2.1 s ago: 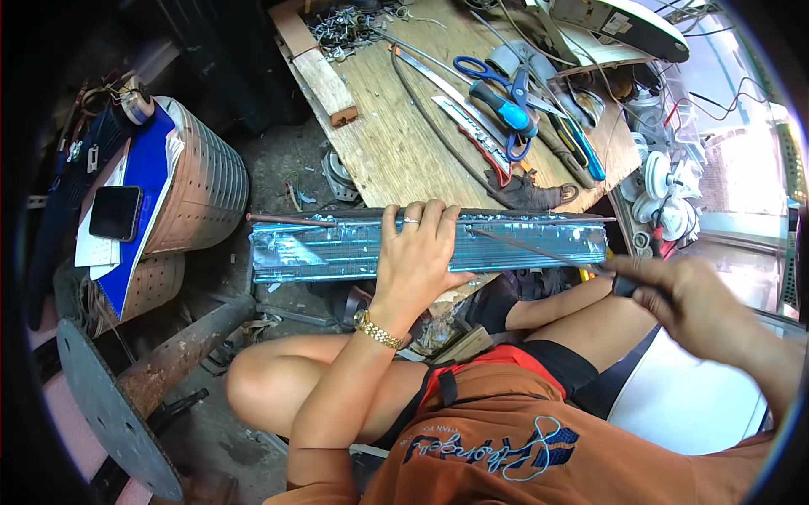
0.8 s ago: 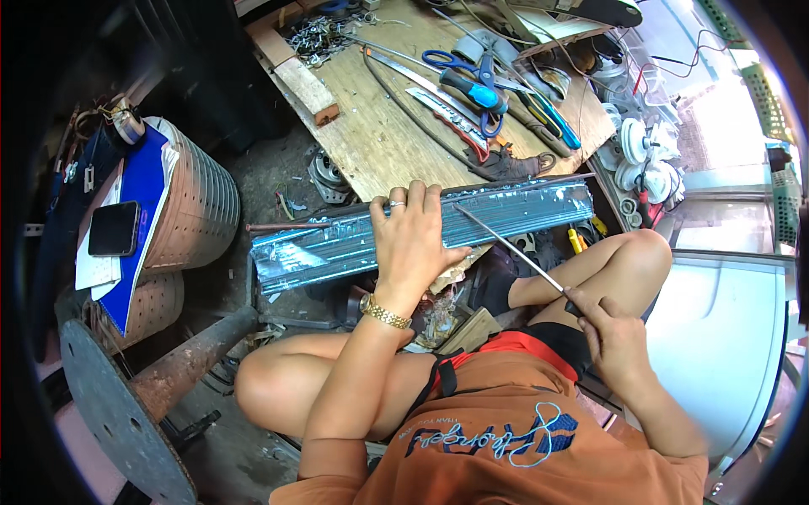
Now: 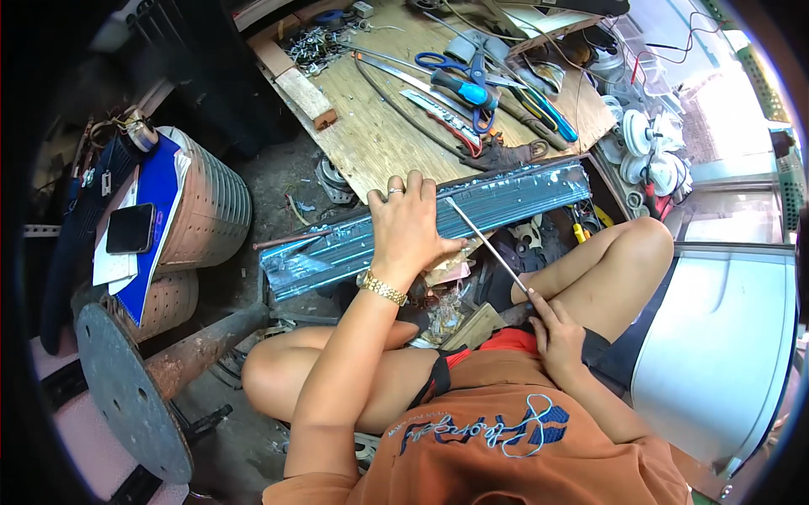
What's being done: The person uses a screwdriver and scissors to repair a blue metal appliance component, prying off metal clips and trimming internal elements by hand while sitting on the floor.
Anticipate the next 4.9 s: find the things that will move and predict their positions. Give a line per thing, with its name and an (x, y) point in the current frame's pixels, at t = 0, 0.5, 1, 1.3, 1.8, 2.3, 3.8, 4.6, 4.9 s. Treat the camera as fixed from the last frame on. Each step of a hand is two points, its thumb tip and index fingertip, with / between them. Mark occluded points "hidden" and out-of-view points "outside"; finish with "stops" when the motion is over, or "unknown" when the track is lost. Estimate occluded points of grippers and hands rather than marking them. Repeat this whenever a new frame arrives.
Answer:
long blue finned metal coil: (427, 222) (435, 223) (441, 208) (437, 212) (447, 203) (443, 213) (434, 219) stops
long screwdriver with blue and black handle: (512, 274) (489, 268) (491, 272) (481, 265) (578, 254) (589, 217) (566, 131) (582, 235) (577, 227)
left hand: (457, 245)/(427, 190) (451, 244)/(428, 189) (448, 242)/(426, 185) (446, 240)/(426, 181) (445, 200)/(427, 177) (444, 196)/(436, 187) (452, 197)/(445, 189) (453, 196)/(445, 186) (451, 198)/(439, 189)
right hand: (531, 321)/(528, 293) (499, 297)/(500, 304) (507, 310)/(515, 303) (495, 303)/(505, 296) (604, 292)/(607, 267) (632, 238)/(619, 212) (607, 118)/(591, 114) (614, 268)/(600, 240) (618, 256)/(595, 233)

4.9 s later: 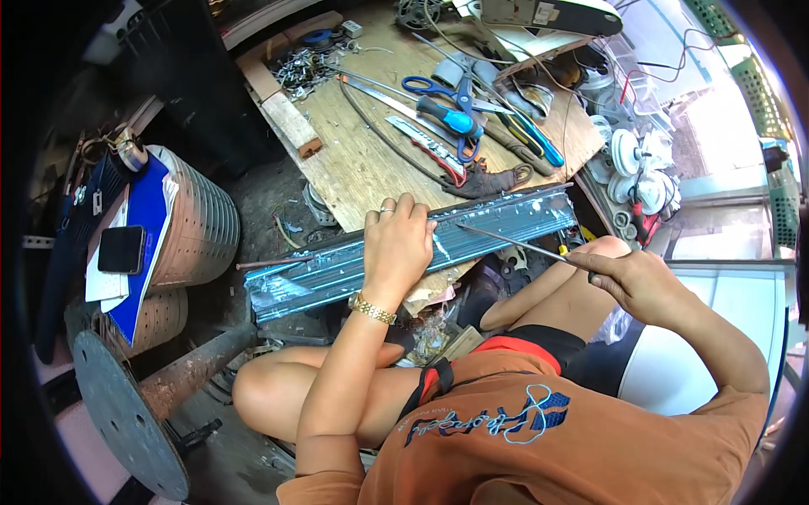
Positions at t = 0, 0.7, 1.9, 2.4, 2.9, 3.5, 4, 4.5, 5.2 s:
long blue finned metal coil: (413, 249) (410, 252) (415, 246) (432, 232) (428, 248) (420, 255) (418, 257) (413, 260) (418, 256)
long screwdriver with blue and black handle: (556, 256) (542, 190) (485, 280) (553, 279) (576, 247) (556, 194) (564, 207) (558, 205) (515, 285)
left hand: (432, 227)/(420, 217) (429, 229)/(424, 217) (422, 227)/(415, 215) (439, 208)/(434, 193) (451, 222)/(443, 216) (452, 224)/(448, 217) (455, 227)/(450, 217) (454, 227)/(449, 216) (457, 218)/(450, 212)
right hand: (597, 285)/(575, 262) (604, 196)/(565, 187) (494, 320)/(494, 288) (578, 313)/(576, 284) (614, 268)/(596, 250) (621, 192)/(591, 186) (623, 216)/(597, 204) (622, 211)/(591, 200) (529, 333)/(522, 302)

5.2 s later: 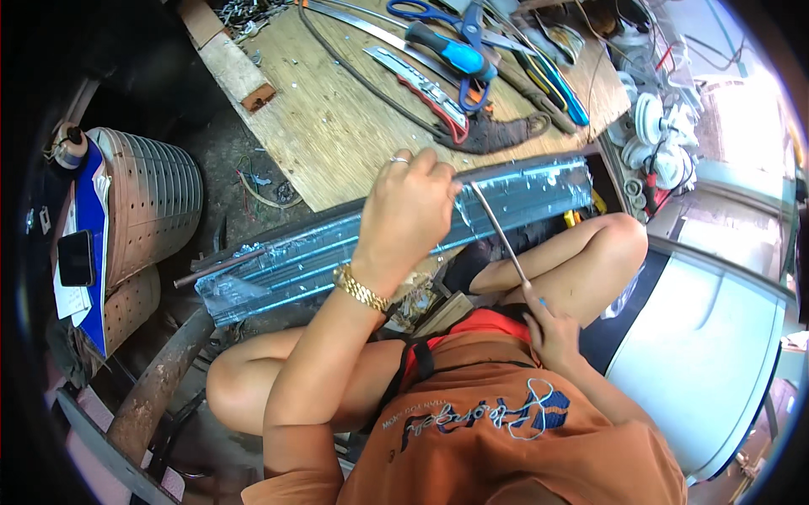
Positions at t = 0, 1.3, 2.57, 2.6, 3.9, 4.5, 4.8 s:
long blue finned metal coil: (402, 231) (400, 221) (408, 243) (411, 243) (428, 234) (426, 222) (420, 228)
long screwdriver with blue and black handle: (516, 263) (568, 266) (523, 275) (523, 276) (491, 280) (504, 273) (521, 279)
thin copper tube: (398, 202) (402, 216) (395, 222) (398, 224) (418, 217) (422, 214) (411, 218)
left hand: (454, 186)/(446, 177) (220, 264)/(198, 244) (292, 273)/(272, 256) (293, 274)/(273, 258) (284, 265)/(279, 268) (288, 256)/(272, 244) (281, 255)/(272, 244)
right hand: (525, 317)/(522, 286) (613, 317)/(604, 281) (614, 330)/(572, 287) (614, 331)/(569, 286) (532, 328)/(516, 305) (555, 320)/(552, 285) (597, 312)/(571, 276)

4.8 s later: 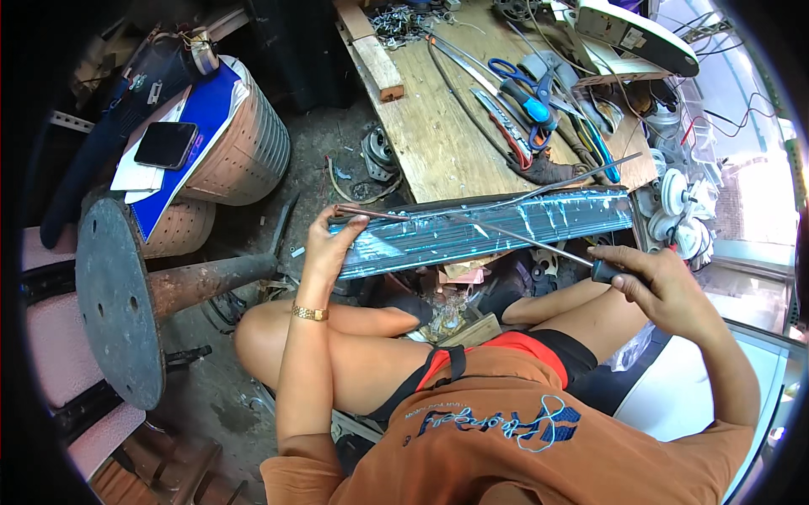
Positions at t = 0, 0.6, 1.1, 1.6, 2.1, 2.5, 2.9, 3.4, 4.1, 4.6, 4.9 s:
long blue finned metal coil: (483, 229) (483, 236) (484, 242) (489, 239) (484, 223) (487, 207) (491, 210) (487, 223) (494, 209) (500, 193) (493, 181)
long screwdriver with blue and black handle: (562, 254) (562, 217) (544, 159) (531, 292) (502, 285) (526, 290) (523, 272) (504, 276) (503, 270) (488, 243) (495, 218)
thin copper tube: (487, 206) (478, 209) (469, 204) (483, 205) (494, 209) (505, 202) (503, 194) (498, 201) (518, 195) (545, 233) (577, 226)
left hand: (365, 218)/(357, 211) (371, 224)/(356, 223) (371, 223)/(356, 224) (373, 222)/(366, 226) (361, 213)/(358, 212) (362, 201)/(353, 188) (405, 219)/(378, 198) (405, 214)/(382, 201) (411, 223)/(380, 194) (402, 203)/(369, 187) (482, 272)/(472, 242)
right hand: (618, 283)/(598, 253) (635, 230)/(603, 208) (591, 135)/(584, 135) (556, 342)/(555, 308) (521, 321)/(519, 297) (550, 327)/(549, 292) (546, 323)/(536, 286) (519, 314)/(516, 286) (519, 307)/(534, 297) (510, 281)/(513, 273) (520, 269)/(522, 264)

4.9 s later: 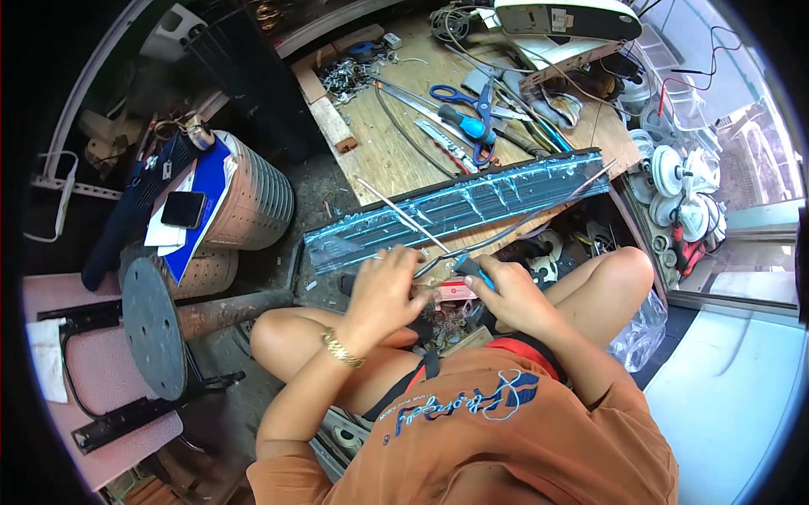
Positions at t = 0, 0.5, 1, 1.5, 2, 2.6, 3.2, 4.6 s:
long screwdriver with blue and black handle: (436, 240) (444, 160) (432, 154) stops
thin copper tube: (506, 234) (329, 135) (328, 212) (300, 299) (286, 307) (347, 306) (394, 318) (398, 318)
left hand: (433, 289)/(418, 264) (301, 271)/(321, 273) (266, 274)/(293, 266) (187, 305)/(227, 294) (204, 287)/(230, 297) (407, 345)/(389, 296) (409, 335)/(428, 326) (439, 348)/(419, 318)
right hand: (466, 282)/(475, 277) (477, 177)/(478, 147) (409, 201)/(426, 188) (396, 322)/(373, 293) (418, 334)/(399, 316) (385, 317)/(379, 307) (409, 296)/(403, 267) (374, 345)/(381, 326)

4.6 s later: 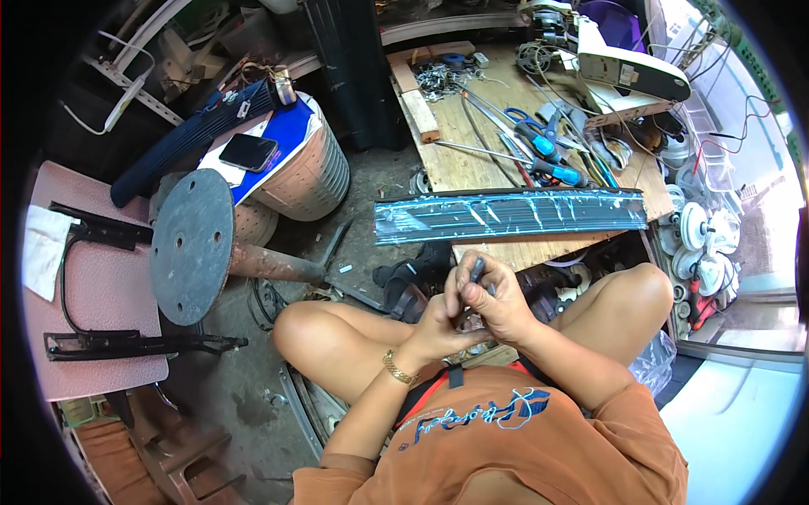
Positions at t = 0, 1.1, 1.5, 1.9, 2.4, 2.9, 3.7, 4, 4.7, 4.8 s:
long blue finned metal coil: (511, 213) (511, 213) (511, 213) (511, 219) (524, 209) (439, 209) (410, 227) (414, 225) (409, 218) (434, 205)
long screwdriver with blue and black handle: (518, 159) (518, 159) (518, 159) (518, 159) (518, 159) (518, 159) (509, 232) (499, 234) (562, 117) (576, 105)
thin copper tube: (471, 288) (240, 342) (258, 309) (238, 340) hidden hidden hidden hidden hidden hidden
left hand: (492, 332)/(480, 299) (248, 343)/(250, 346) (260, 299)/(246, 308) (230, 332)/(228, 329) (371, 260)/(374, 256) (324, 146)/(313, 133) (317, 159)/(321, 148) (319, 159)/(323, 148) (313, 153)/(307, 143) (344, 133)/(328, 122)
right hand: (466, 292)/(462, 287) (539, 224)/(537, 207) (613, 229)/(623, 212) (592, 245)/(591, 173) (575, 233)/(587, 167) (496, 263)/(530, 193) (519, 244)/(498, 224) (533, 260)/(507, 238) (576, 160)/(582, 141) (585, 140)/(588, 124)

